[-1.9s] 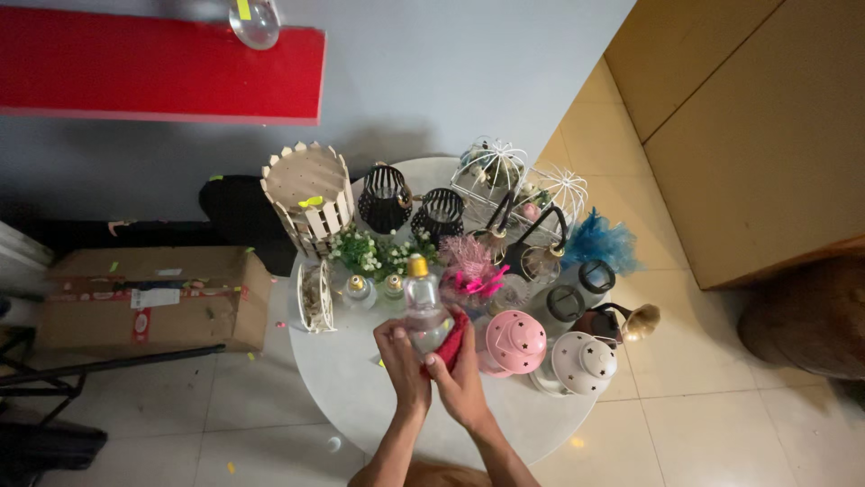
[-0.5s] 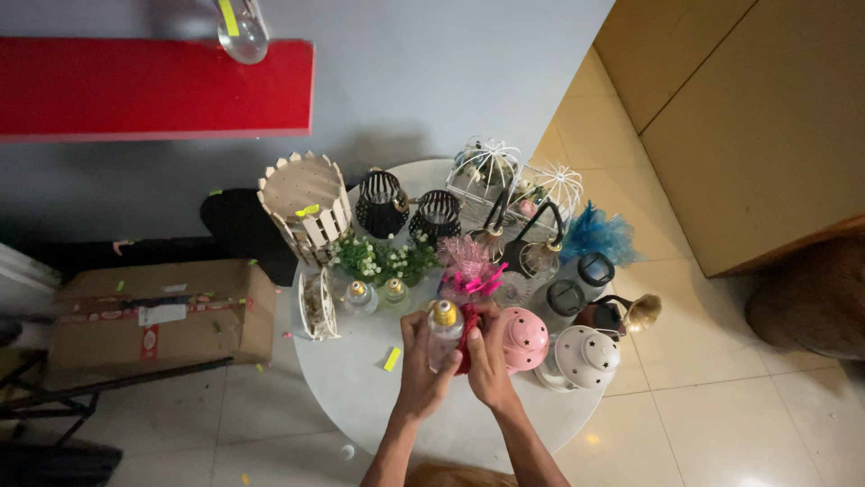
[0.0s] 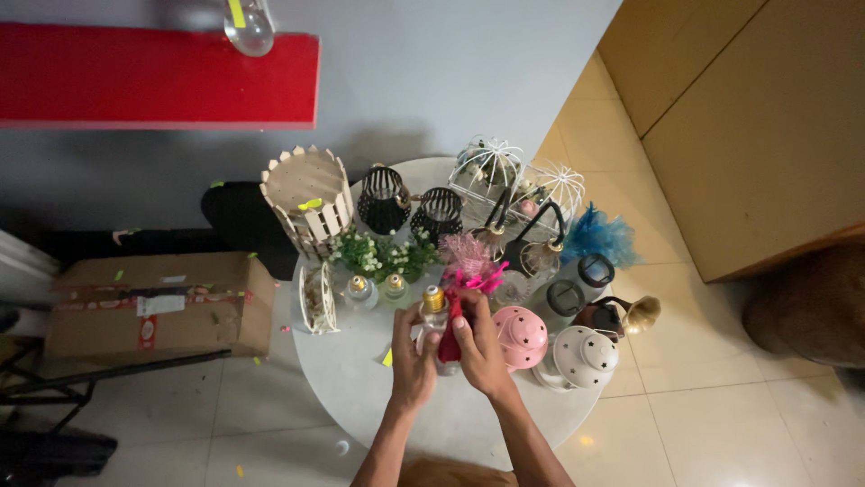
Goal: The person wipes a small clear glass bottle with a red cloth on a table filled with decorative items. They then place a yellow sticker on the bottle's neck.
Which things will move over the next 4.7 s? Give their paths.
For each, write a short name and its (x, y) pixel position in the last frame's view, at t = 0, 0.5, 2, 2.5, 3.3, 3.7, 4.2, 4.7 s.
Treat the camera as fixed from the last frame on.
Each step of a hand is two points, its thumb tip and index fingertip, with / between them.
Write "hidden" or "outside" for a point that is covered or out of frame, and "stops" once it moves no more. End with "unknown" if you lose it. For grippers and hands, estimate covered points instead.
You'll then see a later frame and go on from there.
clear bulb-shaped glass bottle with gold cap: (435, 325) (418, 299) (427, 322) (418, 324) (435, 318) (437, 328) (428, 322) (425, 310)
red cloth: (453, 330) (439, 323) (446, 338) (452, 337) (457, 325) (459, 339) (444, 351) (452, 337)
left hand: (433, 336)/(428, 304) (416, 302)/(411, 286) (430, 324)/(428, 311) (411, 317)/(406, 298) (428, 324)/(432, 296) (435, 329)/(423, 302) (429, 326)/(428, 300) (416, 326)/(409, 290)
right hand: (458, 318)/(457, 297) (439, 325)/(449, 295) (441, 346)/(453, 305) (455, 352)/(458, 318) (448, 336)/(469, 302) (462, 335)/(457, 316) (431, 362)/(455, 321) (438, 349)/(467, 313)

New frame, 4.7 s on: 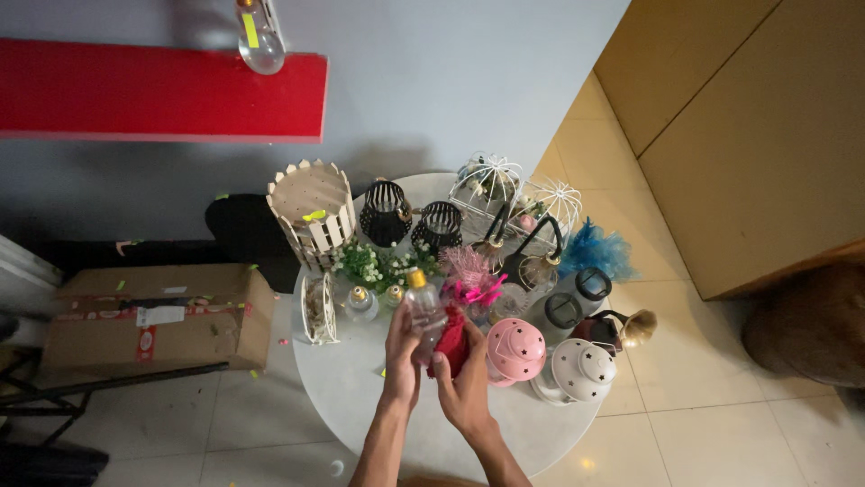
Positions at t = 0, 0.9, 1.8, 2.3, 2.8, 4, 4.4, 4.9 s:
red cloth: (451, 342) (465, 338) (464, 326) (465, 331) (469, 341) (454, 333) (464, 327) (448, 339)
left hand: (417, 330)/(411, 296) (439, 326)/(423, 309) (434, 321)/(414, 307) (433, 320)/(416, 298) (421, 323)/(413, 308) (415, 326)/(403, 309) (424, 325)/(409, 308) (422, 321)/(404, 307)
right hand: (438, 353)/(467, 320) (448, 350)/(474, 317) (457, 336)/(467, 315) (467, 328)/(475, 310) (472, 335)/(470, 319) (444, 335)/(463, 309) (463, 330)/(461, 315) (431, 357)/(465, 315)

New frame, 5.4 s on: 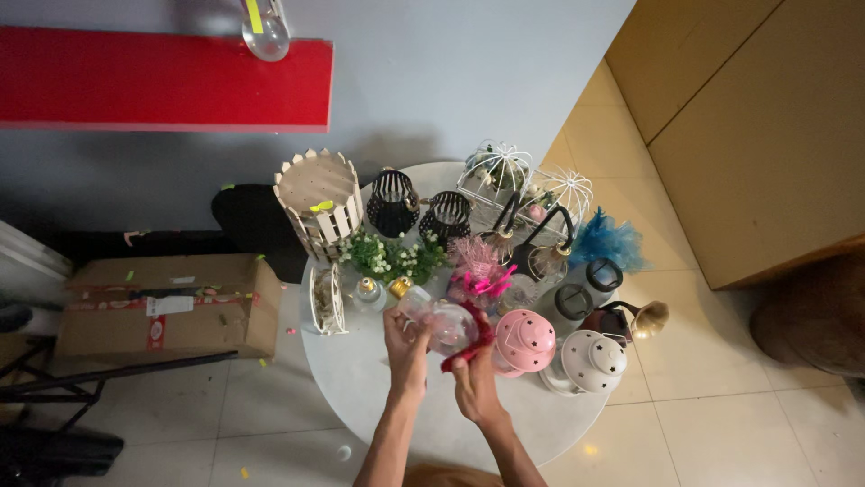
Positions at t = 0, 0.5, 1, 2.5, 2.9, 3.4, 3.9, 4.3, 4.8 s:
clear bulb-shaped glass bottle with gold cap: (437, 321) (442, 330) (452, 348) (445, 343) (414, 322) (430, 335) (430, 325) (438, 330) (444, 347)
red cloth: (473, 340) (475, 321) (463, 326) (460, 332) (443, 349) (448, 350) (446, 353) (475, 349) (473, 349)
left hand: (431, 319)/(411, 302) (433, 327)/(433, 301) (449, 346)/(437, 320) (441, 341)/(424, 318) (419, 328)/(393, 305) (409, 327)/(418, 304) (427, 329)/(412, 307) (422, 328)/(400, 308) (427, 333)/(428, 304)
right hand: (456, 361)/(481, 316) (486, 329)/(476, 306) (466, 322)/(462, 297) (453, 337)/(461, 306) (426, 375)/(449, 321) (449, 351)/(454, 316) (434, 366)/(463, 329) (483, 351)/(472, 323) (484, 336)/(456, 327)

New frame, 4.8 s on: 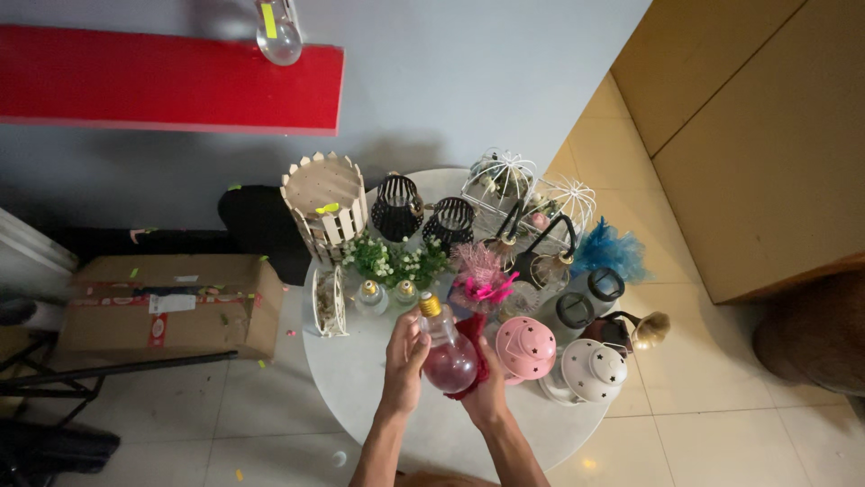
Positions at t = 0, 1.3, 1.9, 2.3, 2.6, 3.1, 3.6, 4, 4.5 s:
clear bulb-shaped glass bottle with gold cap: (445, 349) (421, 333) (425, 349) (408, 338) (421, 338) (418, 332) (441, 334) (449, 333) (433, 357)
red cloth: (473, 352) (437, 352) (454, 346) (435, 355) (448, 344) (446, 340) (474, 347) (479, 357) (462, 338)
left hand: (428, 334)/(430, 305) (425, 332)/(408, 308) (437, 337)/(419, 312) (424, 331)/(406, 311) (433, 342)/(424, 309) (432, 332)/(413, 308) (427, 331)/(423, 320) (429, 328)/(424, 317) (409, 321)/(409, 317)
right hand: (484, 339)/(457, 329) (428, 368)/(447, 325) (454, 354)/(446, 332) (428, 374)/(447, 328) (442, 357)/(452, 319) (433, 356)/(458, 323) (452, 361)/(491, 340) (501, 343)/(482, 320) (480, 344)/(455, 339)

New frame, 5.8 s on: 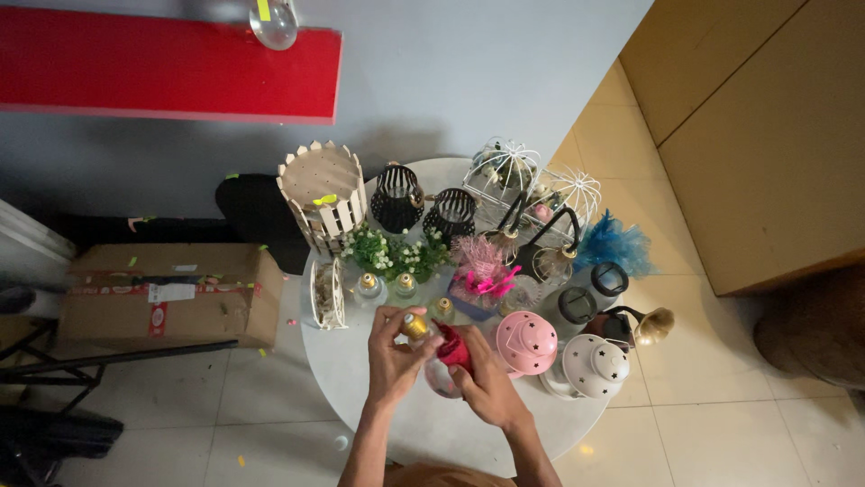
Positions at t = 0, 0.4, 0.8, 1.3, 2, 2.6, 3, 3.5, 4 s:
clear bulb-shaped glass bottle with gold cap: (431, 352) (434, 351) (442, 361) (461, 342) (461, 338) (462, 326) (461, 323) (456, 327) (450, 337)
red cloth: (454, 350) (453, 345) (460, 353) (484, 343) (488, 344) (491, 334) (478, 333) stops
left hand: (441, 337)/(425, 309) (441, 333)/(427, 304) (448, 342)/(441, 307) (466, 350)/(449, 315) (474, 383)/(446, 330) (475, 362)/(443, 326) (456, 340)/(447, 315) (437, 339)/(445, 308) (421, 333)/(447, 322)
right hand: (453, 372)/(449, 332) (451, 362)/(451, 335) (445, 366)/(444, 335) (483, 335)/(468, 321) (502, 334)/(476, 318) (497, 330)/(485, 313) (482, 323)/(475, 308) stops

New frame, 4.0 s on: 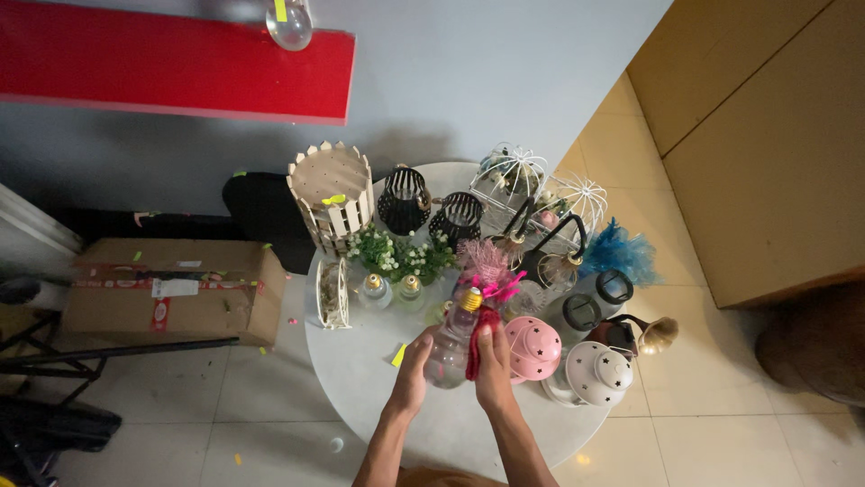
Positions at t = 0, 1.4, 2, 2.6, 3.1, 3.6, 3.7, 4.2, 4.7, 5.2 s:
clear bulb-shaped glass bottle with gold cap: (456, 341) (461, 369) (462, 354) (445, 315) (456, 326) (455, 326) (456, 326) (466, 348) (455, 337) (456, 335)
red cloth: (481, 337) (494, 341) (482, 337) (465, 343) (477, 349) (481, 348) (479, 346) (492, 346) (480, 355) (481, 348)
left hand: (428, 336)/(453, 326) (446, 355)/(461, 352) (441, 344)/(450, 334) (432, 337)/(424, 314) (450, 343)/(440, 318) (433, 337)/(434, 327) (437, 337)/(434, 330) (440, 343)/(445, 339) (415, 332)/(438, 329) (423, 340)/(438, 331)
right hand: (488, 331)/(478, 317) (504, 317)/(483, 328) (476, 332)/(482, 306) (444, 357)/(478, 314) (491, 342)/(473, 322) (495, 343)/(477, 322) (492, 340)/(476, 324) (510, 330)/(489, 314) (492, 343)/(468, 317) (495, 336)/(470, 316)

